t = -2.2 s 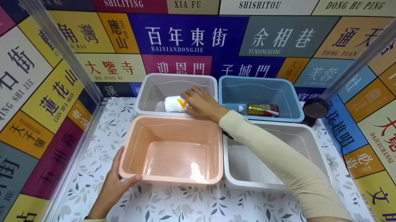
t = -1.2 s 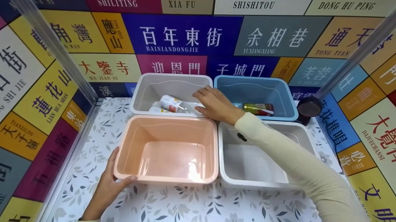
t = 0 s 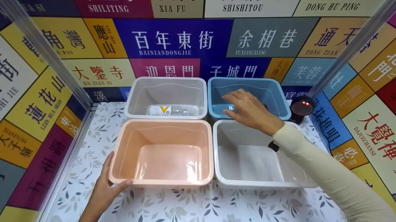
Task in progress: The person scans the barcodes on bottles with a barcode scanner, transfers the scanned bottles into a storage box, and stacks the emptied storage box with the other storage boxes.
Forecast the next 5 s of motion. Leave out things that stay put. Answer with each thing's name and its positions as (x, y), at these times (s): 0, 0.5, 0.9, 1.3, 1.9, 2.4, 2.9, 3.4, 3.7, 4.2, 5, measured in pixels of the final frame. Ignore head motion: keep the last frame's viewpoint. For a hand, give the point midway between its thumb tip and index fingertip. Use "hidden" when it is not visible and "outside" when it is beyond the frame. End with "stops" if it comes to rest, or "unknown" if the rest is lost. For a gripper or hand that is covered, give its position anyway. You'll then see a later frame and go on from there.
right hand: (226, 102) (246, 102) (260, 106) (271, 111) (286, 115) (293, 122) (300, 130) (309, 139) (310, 145) (313, 154) (315, 159)

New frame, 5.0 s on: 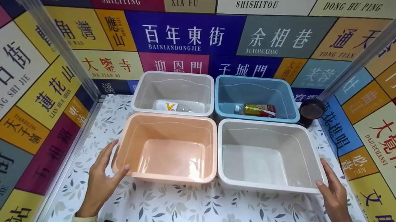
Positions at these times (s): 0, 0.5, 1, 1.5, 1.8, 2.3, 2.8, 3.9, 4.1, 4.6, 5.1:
white plastic storage box: (270, 156) (270, 156) (270, 156) (270, 156) (270, 156) (270, 156) (270, 156) (275, 159) (278, 160) (289, 157) (292, 147)
left hand: (128, 150) (144, 150) (165, 151) (187, 154) (199, 156) (221, 163) (230, 168) (234, 168) (236, 168) (240, 161) (238, 149)
right hand: (323, 165) (323, 166) (322, 165) (322, 165) (324, 166) (324, 167) (328, 168) (332, 172) (336, 174) (355, 170) (365, 162)

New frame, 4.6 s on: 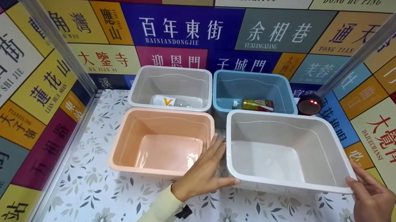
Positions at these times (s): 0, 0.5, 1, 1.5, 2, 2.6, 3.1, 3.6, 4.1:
white plastic storage box: (286, 152) (289, 142) (285, 136) (287, 127) (272, 122) (242, 120) (216, 120) (199, 120) (184, 120)
left hand: (237, 156) (235, 144) (224, 135) (222, 126) (207, 122) (181, 122) (161, 124) (144, 125) (129, 128)
right hand: (351, 164) (361, 156) (359, 154) (366, 145) (349, 137) (320, 137) (292, 133) (272, 131) (254, 130)

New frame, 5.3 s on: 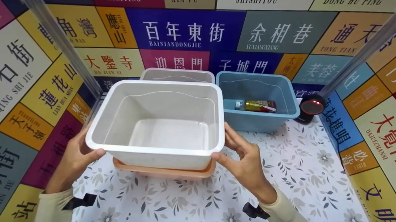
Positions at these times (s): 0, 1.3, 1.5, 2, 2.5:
white plastic storage box: (160, 122) (163, 131) (163, 132) (165, 134) hidden
left hand: (109, 131) (118, 139) (120, 141) (122, 143) unknown
right hand: (223, 135) (219, 145) (218, 147) (217, 151) unknown

